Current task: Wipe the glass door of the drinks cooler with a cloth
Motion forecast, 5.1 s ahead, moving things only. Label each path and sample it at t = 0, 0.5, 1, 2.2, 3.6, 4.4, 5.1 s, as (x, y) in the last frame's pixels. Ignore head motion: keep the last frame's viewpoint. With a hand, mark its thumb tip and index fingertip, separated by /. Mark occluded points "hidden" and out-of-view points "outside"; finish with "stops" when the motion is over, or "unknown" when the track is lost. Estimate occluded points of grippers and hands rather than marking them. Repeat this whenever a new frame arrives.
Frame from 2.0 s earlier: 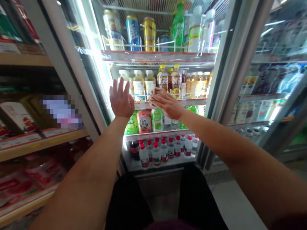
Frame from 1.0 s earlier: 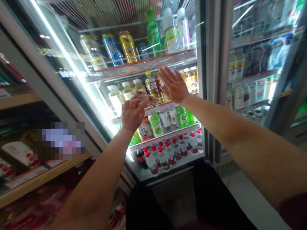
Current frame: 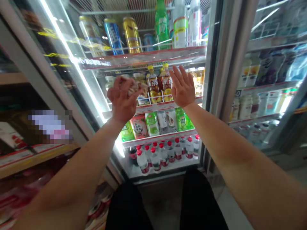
beige patterned cloth: (130, 87) (132, 78) (130, 78) (118, 78) (121, 82) stops
left hand: (137, 98)/(141, 91) (132, 90)/(134, 82) (133, 89)/(137, 83) (129, 95)/(130, 82) (128, 98)/(132, 87) (130, 100)/(131, 87) (129, 101)/(130, 88)

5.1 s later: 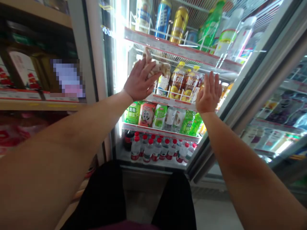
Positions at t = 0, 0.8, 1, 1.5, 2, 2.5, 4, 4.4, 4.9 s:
beige patterned cloth: (154, 65) (154, 63) (161, 76) (151, 65) (158, 71) (170, 82) (173, 87) (172, 91) (168, 85)
left hand: (154, 86)/(161, 75) (153, 86)/(161, 73) (154, 95)/(165, 89) (152, 85)/(159, 75) (153, 92)/(163, 82) (163, 92)/(175, 91) (173, 87)/(176, 86) (168, 98)/(180, 97) (165, 93)/(175, 90)

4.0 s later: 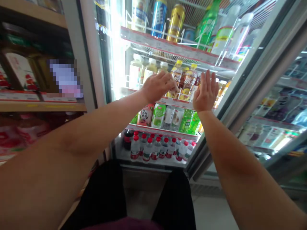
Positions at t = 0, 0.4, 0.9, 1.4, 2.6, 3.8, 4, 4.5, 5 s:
beige patterned cloth: (170, 86) (169, 90) (164, 84) (164, 80) (156, 77) (154, 75) (157, 85) (157, 79) (161, 86)
left hand: (170, 86)/(173, 85) (165, 97)/(177, 96) (162, 92)/(171, 88) (159, 88)/(171, 85) (151, 91)/(162, 84) (152, 92)/(161, 85) (153, 100)/(161, 93) (155, 96)/(164, 88) (156, 99)/(167, 93)

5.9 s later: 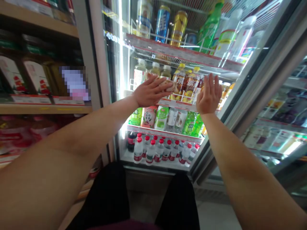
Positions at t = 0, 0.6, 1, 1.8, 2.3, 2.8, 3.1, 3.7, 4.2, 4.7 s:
beige patterned cloth: (163, 84) (162, 84) (162, 86) (162, 84) (163, 77) (165, 81) (163, 72) (169, 78) (170, 73) (177, 83)
left hand: (162, 99)/(171, 94) (160, 96)/(170, 91) (161, 100)/(169, 94) (160, 98)/(169, 92) (161, 94)/(171, 86) (163, 95)/(174, 89) (162, 90)/(173, 83) (167, 94)/(179, 89) (168, 92)/(180, 84) (173, 98)/(185, 92)

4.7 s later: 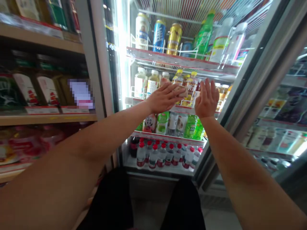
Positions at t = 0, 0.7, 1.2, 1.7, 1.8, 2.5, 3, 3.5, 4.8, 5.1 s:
beige patterned cloth: (175, 89) (173, 77) (178, 85) (175, 81) (170, 75) (171, 78) (170, 83) (168, 90) (162, 81) (163, 85)
left hand: (172, 103)/(184, 97) (173, 94)/(184, 85) (176, 100)/(187, 92) (173, 97)/(185, 89) (172, 93)/(183, 84) (171, 96)/(182, 88) (170, 100)/(179, 93) (169, 104)/(178, 99) (163, 98)/(173, 89) (165, 101)/(174, 93)
right hand: (199, 97)/(201, 82) (199, 97)/(200, 82) (193, 98)/(195, 84) stops

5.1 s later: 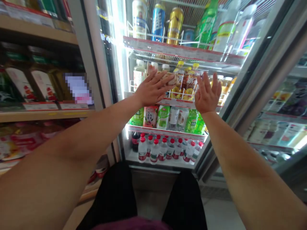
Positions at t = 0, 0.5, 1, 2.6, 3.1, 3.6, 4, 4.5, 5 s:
beige patterned cloth: (164, 77) (164, 71) (171, 75) hidden (194, 87) (192, 78) (186, 76) (182, 78) (184, 83)
left hand: (165, 94)/(175, 85) (167, 91)/(176, 81) (171, 94)/(183, 84) (157, 99)/(161, 76) (155, 99)/(160, 77) (155, 95)/(160, 77) stops

